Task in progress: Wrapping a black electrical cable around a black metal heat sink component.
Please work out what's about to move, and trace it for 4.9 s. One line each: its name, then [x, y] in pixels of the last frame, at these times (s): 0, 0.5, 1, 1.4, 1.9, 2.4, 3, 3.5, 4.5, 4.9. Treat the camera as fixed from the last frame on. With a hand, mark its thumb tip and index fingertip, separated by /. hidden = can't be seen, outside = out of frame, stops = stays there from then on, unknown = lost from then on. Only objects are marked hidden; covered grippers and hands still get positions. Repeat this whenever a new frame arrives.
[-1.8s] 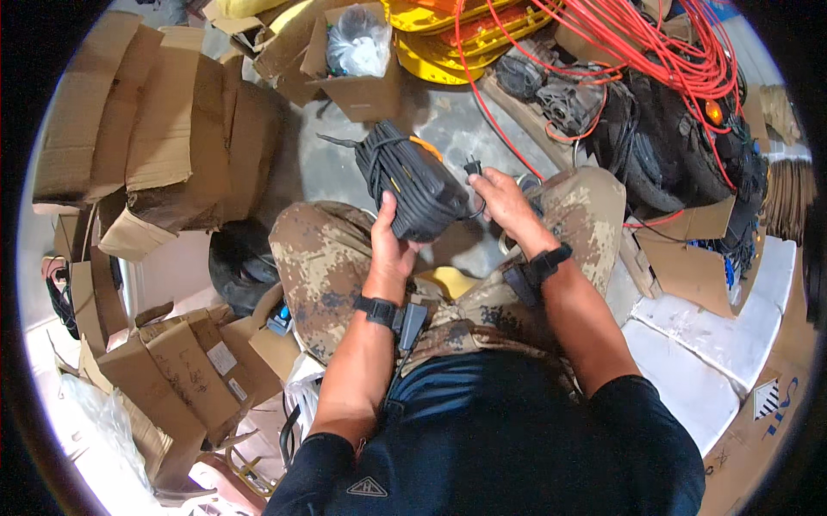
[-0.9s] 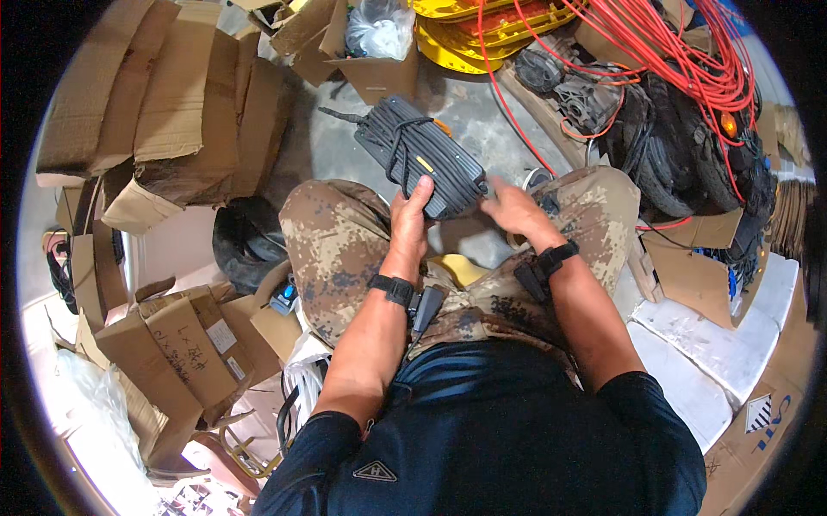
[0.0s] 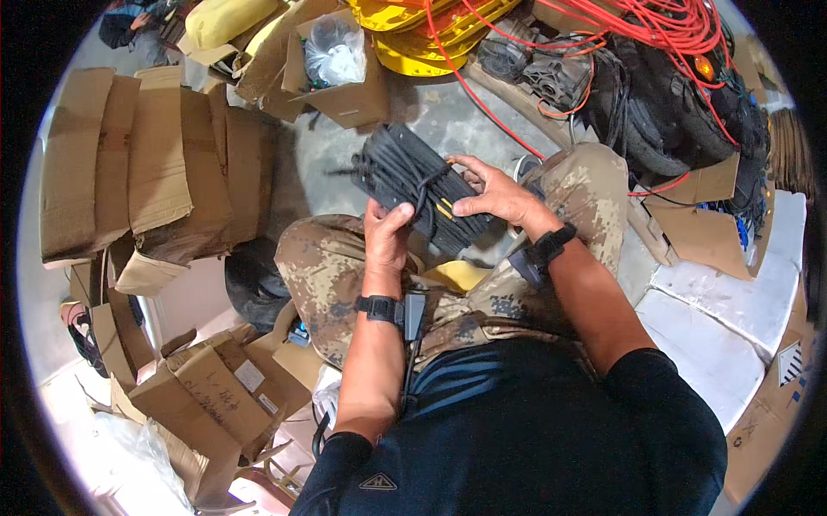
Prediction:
black finned metal unit with its wrapped black cable: [423, 188] [420, 196] [419, 202] [411, 197] [397, 191] [414, 196] [414, 197] [427, 205] stops
left hand: [405, 202]/[398, 179] [421, 211]/[405, 190] [422, 214]/[404, 200] [417, 205]/[400, 193] [405, 200]/[388, 193] [422, 206]/[407, 196] [420, 209]/[404, 200] [432, 221]/[407, 205] [432, 223]/[418, 204] [431, 222]/[416, 203]
right hand: [453, 211]/[447, 160] [454, 191]/[450, 175] [451, 199]/[456, 192] [451, 190]/[457, 179] [443, 210]/[447, 206] [445, 198]/[446, 193] [445, 203]/[449, 197] [462, 169]/[451, 154] [473, 164]/[472, 155] [466, 166]/[466, 148]

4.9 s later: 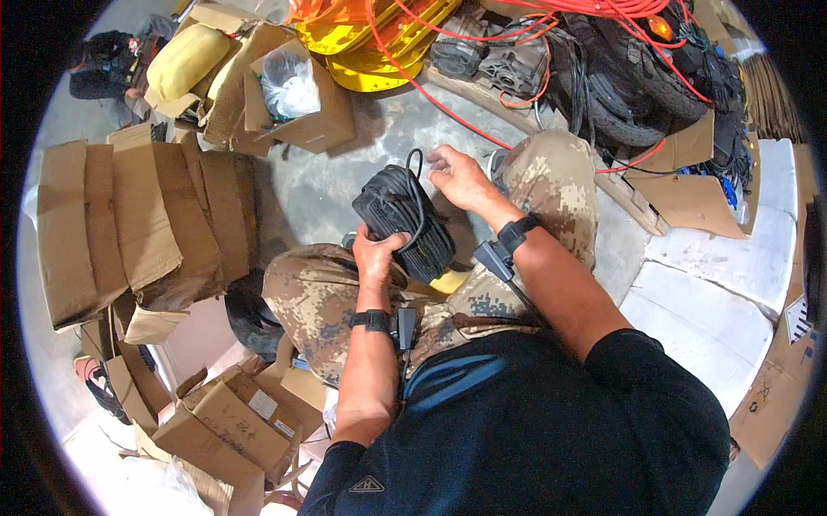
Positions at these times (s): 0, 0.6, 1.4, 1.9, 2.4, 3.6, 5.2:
black finned metal unit with its wrapped black cable: [403, 221] [391, 217] [389, 215] [389, 216] [391, 219] [423, 208] [399, 214]
left hand: [405, 235]/[389, 219] [399, 228]/[379, 217] [400, 228]/[378, 220] [395, 230]/[373, 221] [400, 231]/[376, 222] [426, 240]/[394, 216] [409, 234]/[380, 221]
right hand: [431, 175]/[428, 157] [411, 211]/[415, 202] [406, 217]/[409, 187] [403, 217]/[403, 191] [406, 222]/[408, 209] [457, 140]/[464, 115] [440, 154]/[437, 137]

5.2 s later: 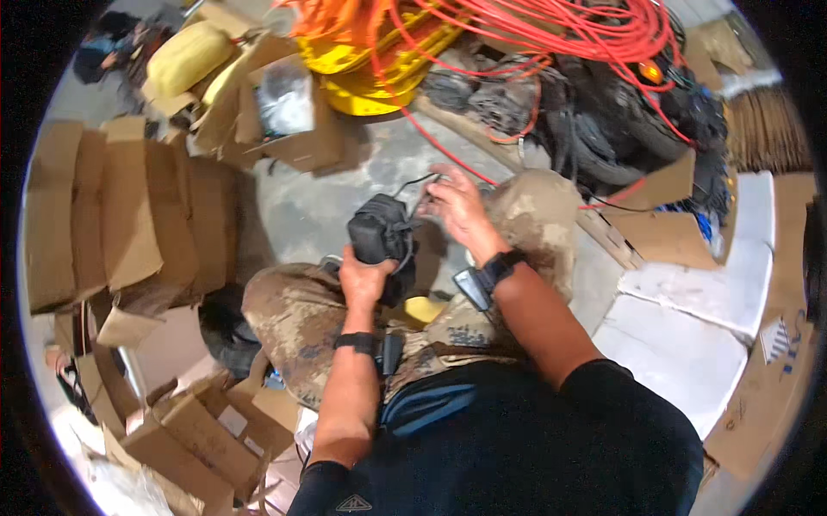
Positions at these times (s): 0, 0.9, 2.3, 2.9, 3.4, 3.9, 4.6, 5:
black finned metal unit with its wrapped black cable: [384, 241] [384, 243] [392, 231] [377, 253] [318, 201] [318, 178] [300, 123] [292, 105]
left hand: [391, 262]/[363, 246] [391, 260]/[368, 245] [402, 252]/[377, 233] [387, 249]/[372, 233] [290, 231]/[279, 200] [318, 210]/[297, 175] [304, 172]/[291, 147] [300, 135]/[277, 115]
right hand: [430, 186]/[428, 168] [415, 202]/[409, 189] [425, 193]/[421, 181] [463, 187]/[451, 170] [436, 183]/[425, 156] [328, 181]/[329, 118] [313, 128]/[312, 76] [317, 104]/[318, 71]

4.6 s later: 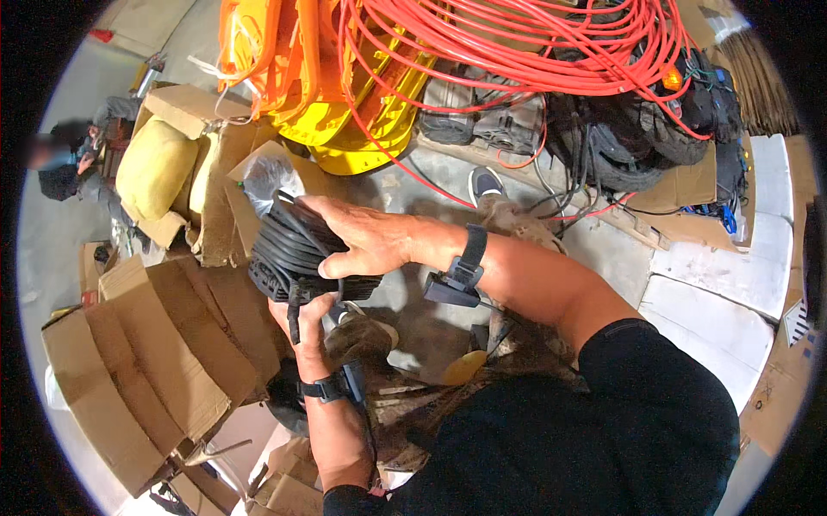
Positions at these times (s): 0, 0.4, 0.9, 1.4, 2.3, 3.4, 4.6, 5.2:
black finned metal unit with its wrapped black cable: [308, 253] [291, 236] [274, 241] [260, 239] [305, 232] [245, 269] [252, 236] [249, 232]
left hand: [331, 294]/[306, 267] [312, 263]/[277, 245] [305, 258]/[268, 255] [299, 250]/[267, 248] [329, 257]/[292, 239] [235, 295]/[234, 291] [249, 257]/[262, 235] [251, 266]/[269, 228]
right hand: [329, 274]/[299, 203] [318, 234]/[301, 188] [305, 235]/[297, 215] [298, 246]/[292, 256] [324, 201]/[306, 204] [321, 262]/[335, 271] [320, 253]/[302, 230] [313, 269]/[306, 224]

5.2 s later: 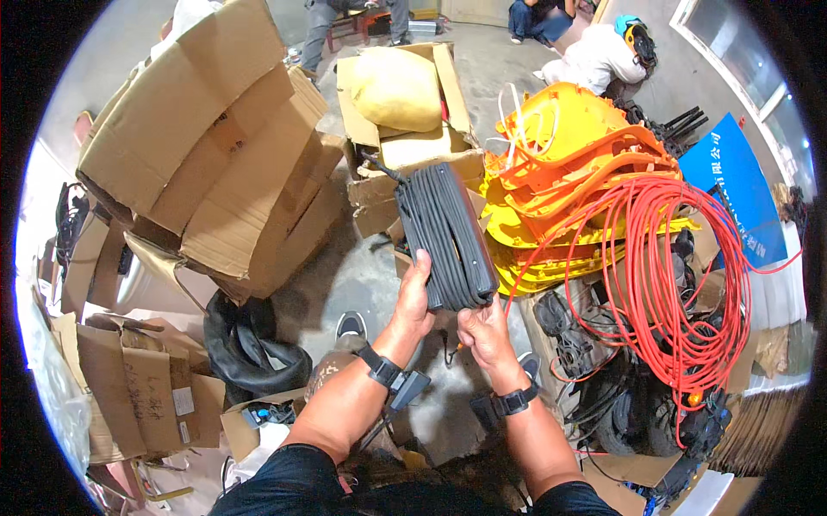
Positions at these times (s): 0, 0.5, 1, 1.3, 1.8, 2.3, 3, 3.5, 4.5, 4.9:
black finned metal unit with its wrapped black cable: [445, 236] [412, 224] [424, 234] [414, 230] [403, 231] [442, 258] [440, 309] [434, 315] [462, 335] [469, 327]
left hand: [418, 252]/[445, 248] [396, 239]/[402, 232] [402, 242]/[403, 237] [388, 238]/[400, 234] [371, 238]/[395, 230] [394, 260]/[418, 256] [410, 304]/[430, 293] [408, 304]/[431, 306] [431, 342]/[440, 313] [441, 339]/[439, 302]
right hand: [463, 311]/[473, 280] [442, 320]/[431, 315] [428, 342]/[416, 334] [432, 334]/[422, 328] [434, 324]/[434, 327] [438, 337]/[437, 316] [456, 326]/[456, 313] [456, 328]/[461, 323] [521, 308]/[524, 302] [528, 298]/[525, 301]

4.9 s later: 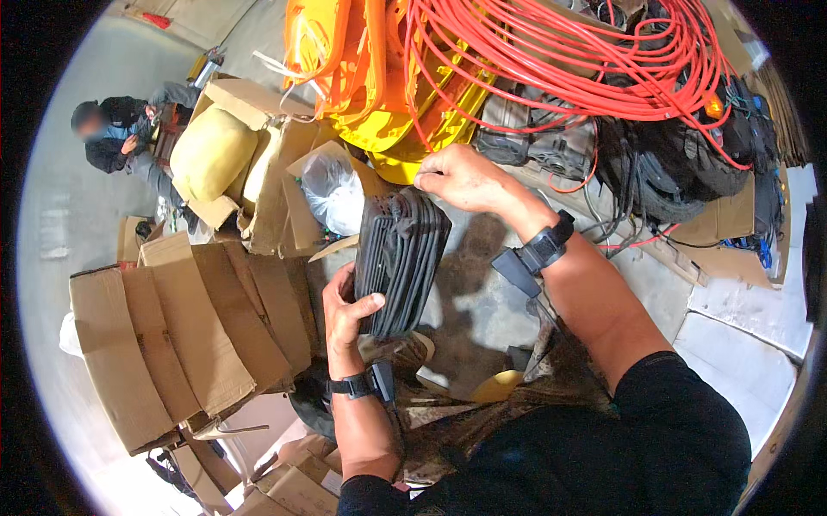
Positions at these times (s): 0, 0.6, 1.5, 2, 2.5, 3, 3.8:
black finned metal unit with its wrapped black cable: [401, 262] [349, 237] [342, 241] [355, 246] [342, 246] stops
left hand: [383, 299]/[369, 262] [344, 256]/[338, 248] [339, 256]/[339, 256] [345, 253]/[350, 246] [332, 254]/[335, 246] stops
right hand: [419, 185]/[427, 186] [392, 219]/[386, 213] [374, 256]/[374, 230] [383, 249]/[375, 231] [373, 233]/[373, 225] [367, 256]/[373, 261] [388, 244]/[382, 247]

